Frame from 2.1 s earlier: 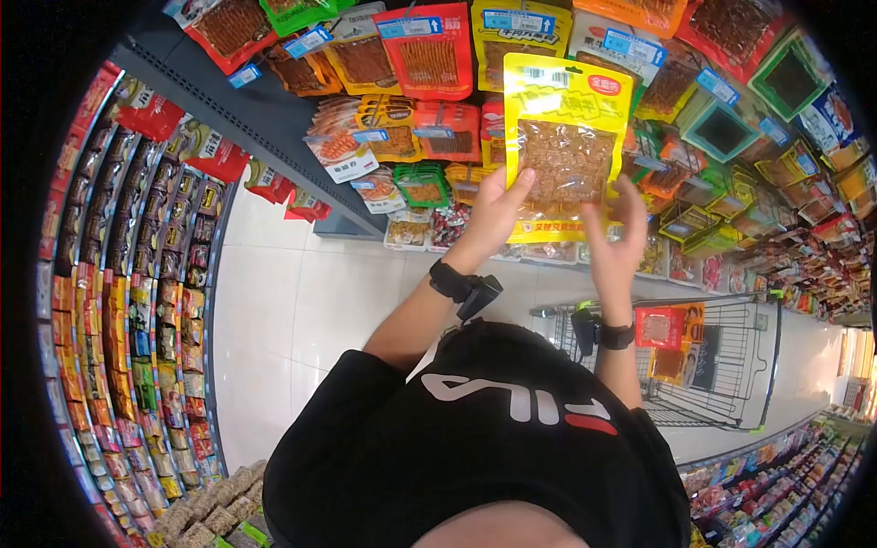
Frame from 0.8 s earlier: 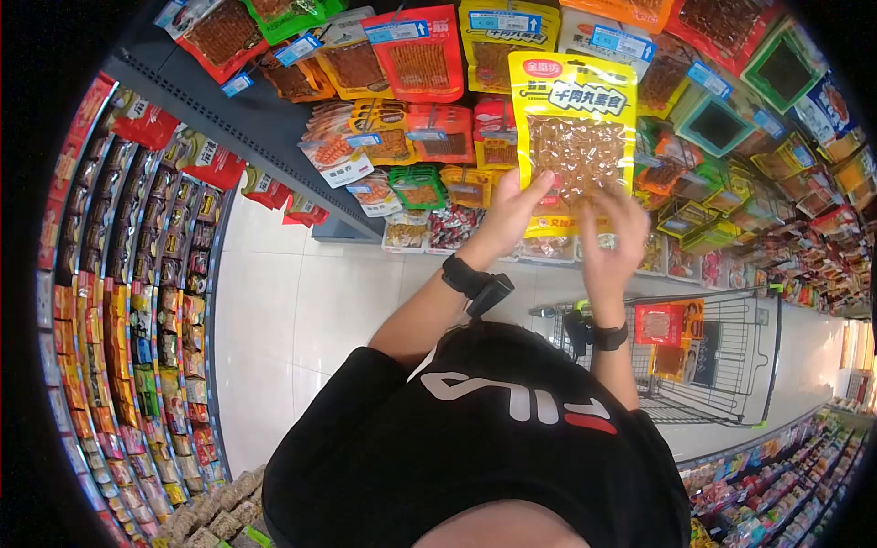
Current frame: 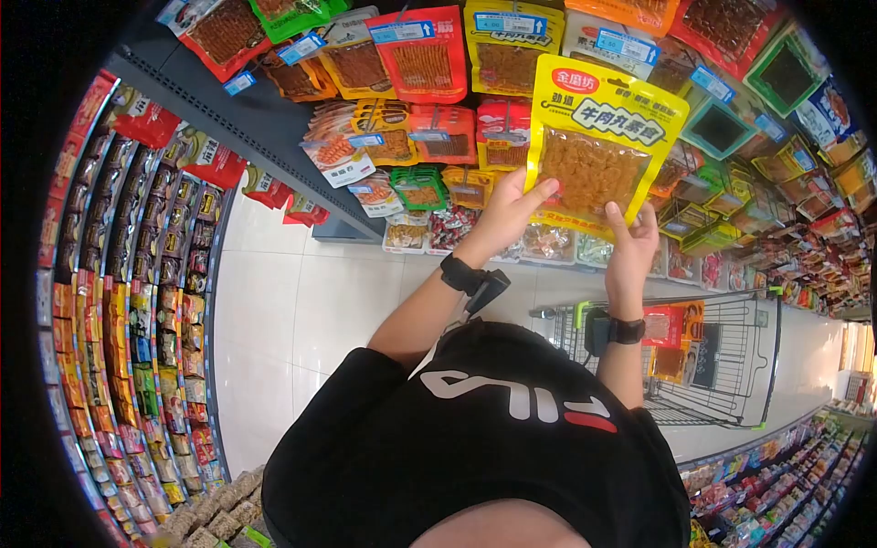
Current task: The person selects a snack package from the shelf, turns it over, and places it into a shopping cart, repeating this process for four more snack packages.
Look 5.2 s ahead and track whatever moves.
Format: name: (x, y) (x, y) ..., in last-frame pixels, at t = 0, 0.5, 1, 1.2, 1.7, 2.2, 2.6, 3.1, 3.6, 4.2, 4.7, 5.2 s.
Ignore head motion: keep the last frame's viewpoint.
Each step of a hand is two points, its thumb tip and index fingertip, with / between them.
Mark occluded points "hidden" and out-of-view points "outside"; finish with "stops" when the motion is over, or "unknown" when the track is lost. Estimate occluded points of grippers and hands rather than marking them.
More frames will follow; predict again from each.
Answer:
yellow snack package: (600, 148) (589, 153) (565, 162) (582, 179) (608, 201) (653, 256) (654, 323) (649, 354) (658, 366) stops
left hand: (556, 181)/(561, 178) (575, 218)/(552, 164) (547, 189)/(556, 178) (544, 187)/(553, 175) (581, 207)/(588, 194) (656, 300)/(656, 265) (656, 330)/(654, 327) (605, 331)/(607, 320) (463, 310)/(449, 289) (504, 288)/(493, 272) (492, 99)/(479, 85) (497, 102)/(488, 98)
right hand: (611, 206)/(625, 198) (595, 212)/(604, 207) (557, 243)/(562, 220) (609, 228)/(635, 209) (632, 256)/(652, 240) (651, 314)/(658, 305) (676, 361)/(690, 361) (654, 372)/(658, 371) (639, 371)/(642, 375) (628, 362)/(623, 362) (638, 331)/(644, 328) (618, 306)/(625, 305)

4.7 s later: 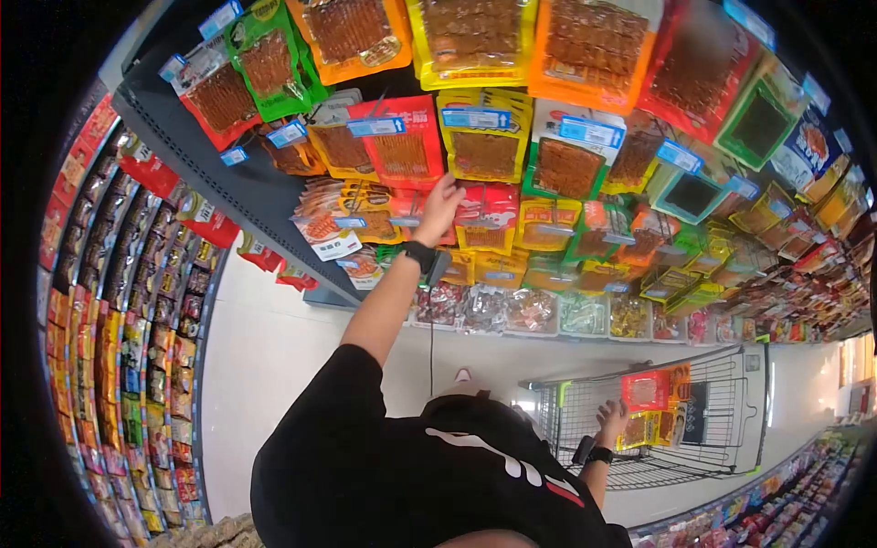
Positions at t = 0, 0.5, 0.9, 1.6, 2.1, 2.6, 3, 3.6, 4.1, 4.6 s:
yellow snack package: (484, 137) (490, 143) (485, 168) (521, 260) (545, 266) (528, 257) (549, 267) (552, 277) (562, 277) (547, 265)
left hand: (465, 189)/(454, 173) (471, 191)/(463, 185) (480, 202)/(479, 201) (495, 306)/(500, 297) (508, 303)/(508, 288) (554, 332)/(545, 291) (514, 291)/(525, 282) (522, 299)/(529, 289) (525, 308)/(530, 301) (555, 333)/(549, 288)
right hand: (613, 403)/(621, 399) (591, 383)/(599, 380) (588, 362)/(590, 357) (548, 298)/(547, 285) (566, 308)/(565, 295) (529, 324)/(545, 289) (575, 307)/(594, 286) (577, 309)/(583, 303) (580, 312)/(579, 306) (537, 324)/(551, 304)

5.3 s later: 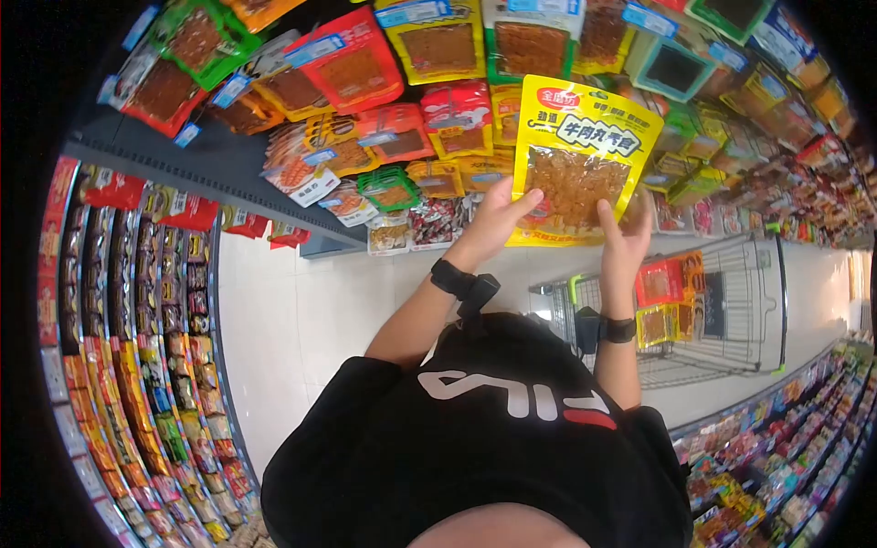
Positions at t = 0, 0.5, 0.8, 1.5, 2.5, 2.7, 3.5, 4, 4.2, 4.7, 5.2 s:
yellow snack package: (581, 163) (635, 253) (666, 312) (663, 330) stops
white and green snack package: (532, 41) (532, 41) (532, 41) (532, 41) (537, 34) (536, 37) (582, 116) (567, 103) (558, 100) (538, 99) (561, 114)
left hand: (540, 191)/(546, 176) (562, 249)/(565, 236) (541, 249)/(541, 239) (525, 249)/(526, 234) (525, 70)/(523, 66) (534, 59)/(533, 56) (553, 137)/(560, 134) (532, 134)/(510, 105) (572, 169)/(542, 115) (510, 126)/(520, 118) (522, 138)/(534, 133)
right hand: (603, 203)/(625, 185) (649, 280)/(651, 274) (671, 332)/(673, 329) (634, 320)/(631, 317) (652, 230)/(653, 223) (633, 217)/(633, 211) (607, 159)/(609, 144) (587, 153)/(593, 141) (565, 157)/(572, 139) (565, 163)/(583, 135) (588, 160)/(587, 154)

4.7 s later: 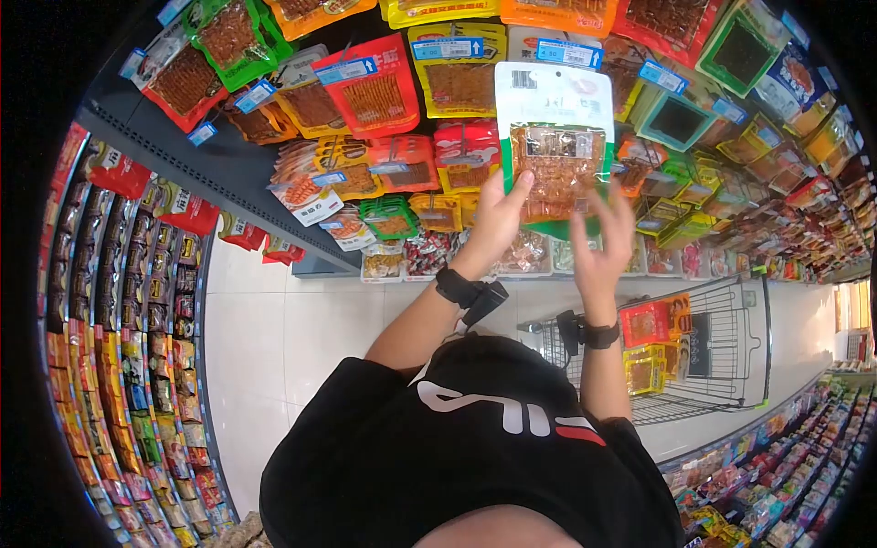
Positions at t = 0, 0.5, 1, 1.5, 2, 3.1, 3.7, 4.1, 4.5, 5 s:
white and green snack package: (556, 149) (574, 164) (565, 157) (579, 163) (589, 186) (658, 334) (645, 323) stops
white and green snack package: (548, 48) (548, 48) (548, 48) (548, 48) (548, 48) (548, 48) (548, 48) (548, 48) (548, 48) (507, 14)
left hand: (531, 174)/(539, 166) (541, 187)/(551, 182) (591, 229)/(578, 188) (551, 186)/(563, 187) (563, 199)/(572, 196) (531, 308)/(530, 294) (533, 312)/(531, 299) (531, 207)/(522, 192) (518, 127)/(507, 114) (548, 107)/(544, 103)
right hand: (579, 213)/(597, 189) (597, 210)/(596, 205) (575, 225)/(588, 207) (611, 218)/(638, 203) (616, 231)/(617, 223) (672, 354)/(671, 354) (625, 364)/(619, 363) (640, 338)/(638, 336) (635, 308)/(636, 303) (622, 298)/(623, 292)

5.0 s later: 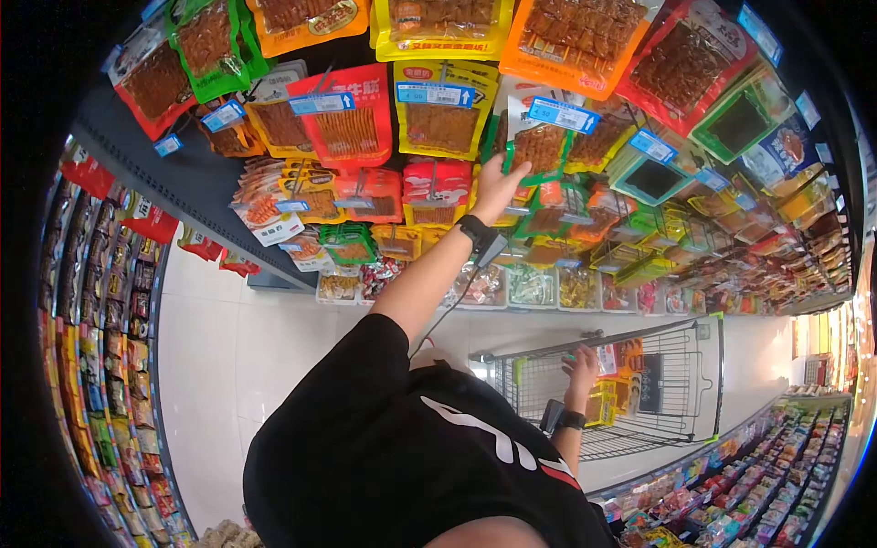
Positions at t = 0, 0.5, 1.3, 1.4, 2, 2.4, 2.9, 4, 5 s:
white and green snack package: (537, 137) (563, 215) (501, 289) (493, 293) (418, 277) (420, 268) (402, 240) (443, 247) (426, 244)
left hand: (528, 163)/(524, 156) (550, 238)/(547, 228) (489, 322)/(490, 307) (479, 327)/(481, 310) (362, 314)/(376, 303) (357, 307)/(368, 299) (394, 337)/(390, 289) (379, 304)/(395, 288) (387, 300)/(402, 288)
right hand: (578, 351)/(579, 345) (588, 315)/(585, 302) (593, 313)/(578, 300) (591, 313)/(575, 295) (425, 314)/(428, 292) (425, 310)/(427, 291) (382, 338)/(392, 296) (446, 325)/(449, 311) (409, 347)/(421, 322)

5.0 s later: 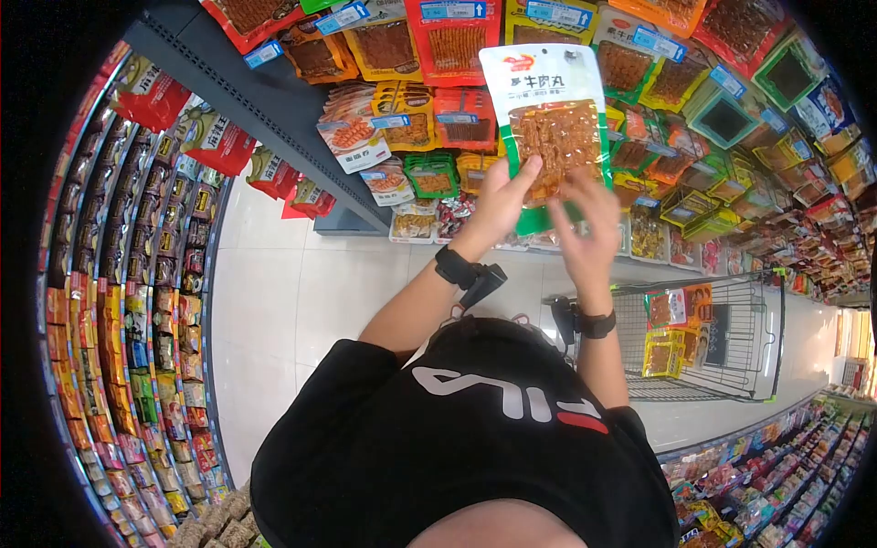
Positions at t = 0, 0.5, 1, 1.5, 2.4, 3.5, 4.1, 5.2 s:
white and green snack package: (550, 137) (579, 155) (623, 186) (654, 298) (679, 303) stops
left hand: (538, 158)/(547, 154) (554, 173)/(562, 169) (597, 218)/(602, 215) (613, 282)/(614, 271) (580, 260)/(578, 255) (644, 153)/(646, 144) (673, 141)/(669, 127) (655, 102)/(658, 104)
right hand: (554, 208)/(572, 178) (599, 207)/(608, 197) (641, 238)/(647, 228) (673, 319)/(679, 314) (653, 319)/(649, 317) (627, 368)/(625, 370) (630, 368)/(630, 370) (669, 365)/(672, 373)

